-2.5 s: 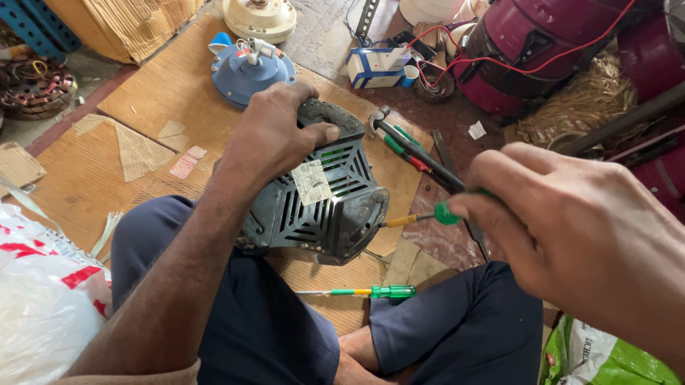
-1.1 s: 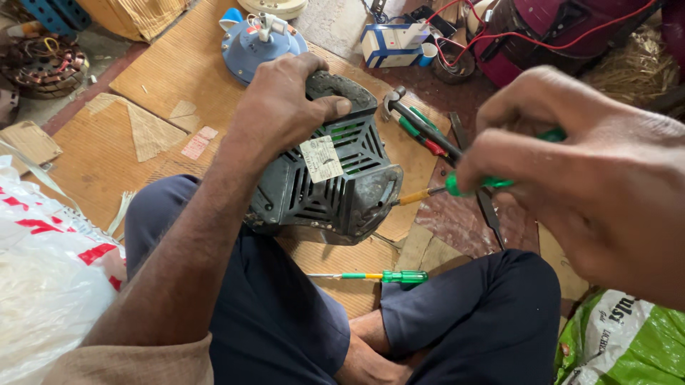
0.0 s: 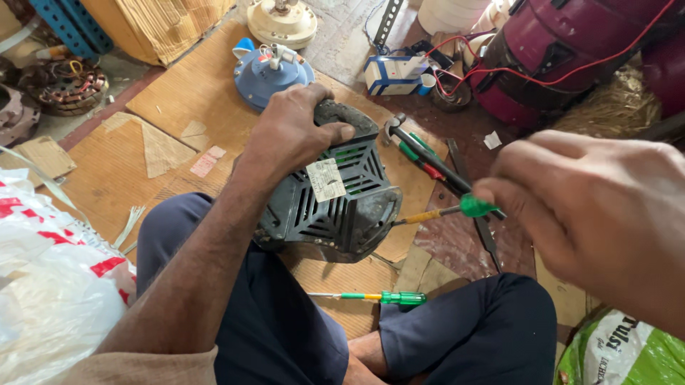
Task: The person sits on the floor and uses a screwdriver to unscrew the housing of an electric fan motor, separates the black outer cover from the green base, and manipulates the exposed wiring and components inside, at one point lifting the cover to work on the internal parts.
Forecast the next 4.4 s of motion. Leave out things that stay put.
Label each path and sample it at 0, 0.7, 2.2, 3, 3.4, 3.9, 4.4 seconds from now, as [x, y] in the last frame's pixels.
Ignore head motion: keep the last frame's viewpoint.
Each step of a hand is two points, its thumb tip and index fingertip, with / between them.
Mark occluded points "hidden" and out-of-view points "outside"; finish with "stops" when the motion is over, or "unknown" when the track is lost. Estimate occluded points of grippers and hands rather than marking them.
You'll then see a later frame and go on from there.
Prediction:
green-handled screwdriver with yellow shaft sleeve: [467, 206] [475, 201] [469, 239] [445, 244] [436, 244] [428, 245] [420, 245]
black vented plastic cover: [324, 186] [313, 185] [271, 167] [251, 130] [244, 110] [265, 62] [309, 30]
left hand: [350, 131]/[330, 97] [342, 133]/[324, 95] [311, 137]/[315, 86] [289, 70]/[297, 41] [301, 43]/[307, 35] [292, 10]/[298, 16] outside/[323, 18]
right hand: [483, 205]/[483, 180] [467, 213]/[463, 178] [485, 242]/[482, 242] [457, 244]/[459, 243] [447, 244]/[449, 242] [439, 244]/[440, 245] [430, 249]/[433, 247]

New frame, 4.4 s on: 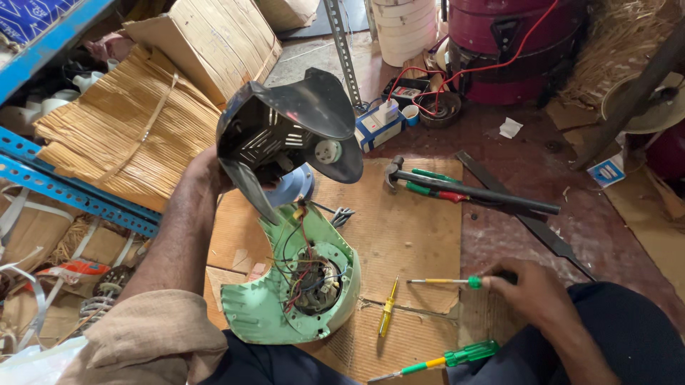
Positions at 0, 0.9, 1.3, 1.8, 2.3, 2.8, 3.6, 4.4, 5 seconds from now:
green-handled screwdriver with yellow shaft sleeve: [469, 282] [469, 299] stops
black vented plastic cover: [287, 139] [409, 159] [418, 190] [418, 203] [403, 194] [387, 155] [387, 155] [403, 137] [588, 127]
left hand: [248, 130]/[271, 141] [373, 144]/[363, 158] [395, 170]/[376, 180] [399, 182]/[377, 192] [360, 136]/[343, 153] [229, 215]/[243, 220] [226, 234]/[240, 238] [203, 234]/[217, 232] [401, 201]/[402, 192]
right hand: [483, 282]/[489, 276] [462, 212]/[484, 143] [461, 234]/[473, 187] [456, 243]/[463, 197] [450, 238]/[459, 205] [446, 261]/[449, 235] [451, 249]/[452, 237] [438, 150]/[434, 138] [649, 181]/[645, 169]

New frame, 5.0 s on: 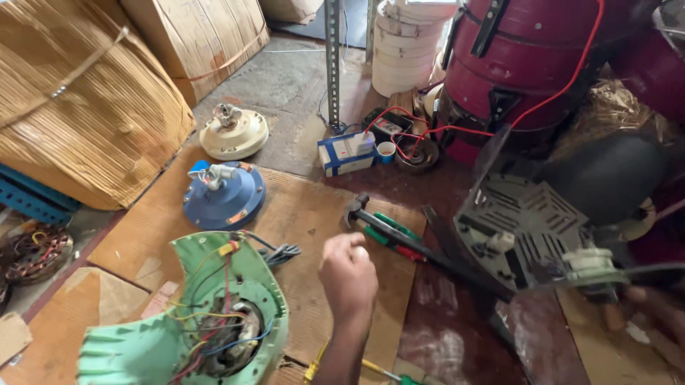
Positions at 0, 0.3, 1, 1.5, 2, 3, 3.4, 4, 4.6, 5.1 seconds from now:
black vented plastic cover: [551, 219] [549, 252] [557, 292] [566, 295] [473, 270] [418, 265] [511, 245] [439, 251] [454, 246] [448, 254]
left hand: [351, 252]/[354, 241] [323, 233]/[313, 213] [371, 168]/[369, 166] [379, 171]/[375, 167] [366, 276]/[363, 272] [339, 355]/[345, 331] outside outside/[350, 383] outside/[353, 382] outside/[355, 383]
right hand: [601, 297]/[598, 283] [612, 313]/[610, 302] [615, 341]/[617, 336] [634, 364]/[637, 359] [564, 314]/[552, 296] [494, 283]/[487, 271] [581, 293]/[585, 275] [488, 320]/[491, 312] [501, 308]/[502, 315] [501, 311]/[503, 310]

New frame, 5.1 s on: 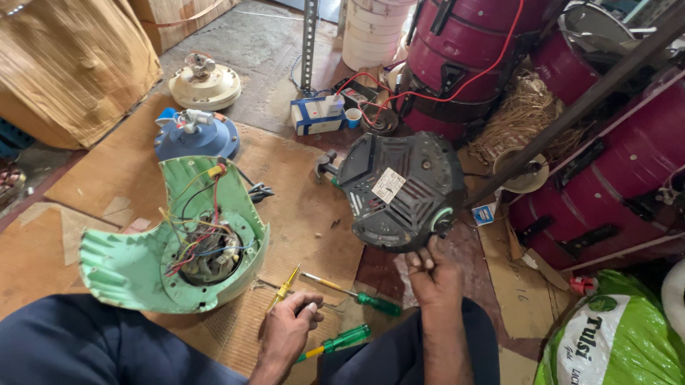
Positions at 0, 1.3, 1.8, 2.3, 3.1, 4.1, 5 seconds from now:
black vented plastic cover: [401, 190] [361, 210] stops
light green housing with motor and wiring: [193, 244] [193, 244] [193, 232] [196, 234] [194, 229] [211, 240] [246, 269]
left hand: [313, 306]/[320, 300] [124, 165]/[136, 167] [161, 188]/[165, 204] [157, 184]/[159, 193] [150, 175]/[149, 203] [148, 171]/[158, 177] [173, 219]/[188, 209]
right hand: [437, 237]/[438, 236] [435, 232]/[435, 219] [259, 248]/[265, 240] [280, 234]/[284, 220] [287, 213]/[288, 201] [282, 275]/[284, 278] [308, 312]/[303, 294]

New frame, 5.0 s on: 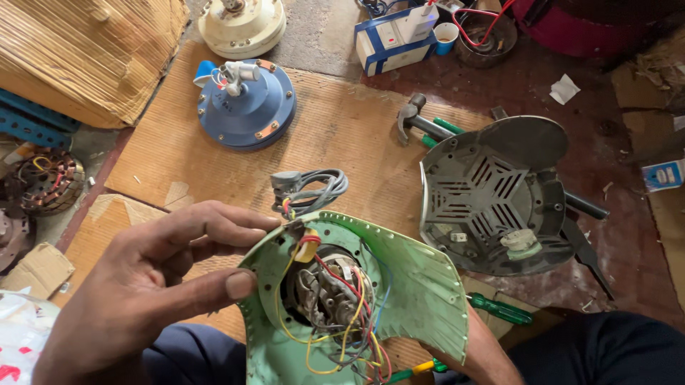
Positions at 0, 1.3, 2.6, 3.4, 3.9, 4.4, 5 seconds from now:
light green housing with motor and wiring: [342, 299] [356, 289] [321, 276] [320, 266] [308, 263] [304, 301] [282, 326]
left hand: [243, 280]/[260, 248] [247, 253]/[267, 225] [228, 165]/[267, 161] [237, 159]/[271, 159] [241, 144]/[269, 161] [258, 177]/[276, 187] [262, 206]/[285, 200]
right hand: [413, 320]/[403, 297] [432, 292]/[420, 273] [403, 321]/[398, 296] [405, 318]/[401, 296] [454, 302]/[450, 289] [442, 258]/[430, 230] [325, 221]/[340, 194]

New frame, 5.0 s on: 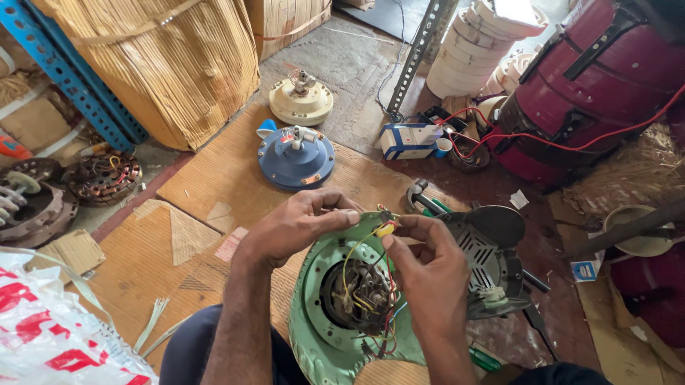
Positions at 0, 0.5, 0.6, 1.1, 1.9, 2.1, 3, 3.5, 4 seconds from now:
left hand: [355, 218]/[359, 221] [356, 219]/[357, 224] [356, 219]/[358, 223] [355, 222]/[360, 223] [354, 218]/[355, 223] [355, 216]/[356, 222] [363, 226]/[359, 207] [360, 226]/[358, 208] [362, 226]/[364, 210]
right hand: [388, 237]/[397, 223] [385, 242]/[395, 227] [387, 241]/[395, 227] [386, 242]/[395, 230] [396, 233]/[385, 231] [398, 229]/[385, 236] [384, 238]/[372, 242] [379, 236]/[370, 220] [382, 227]/[376, 226]

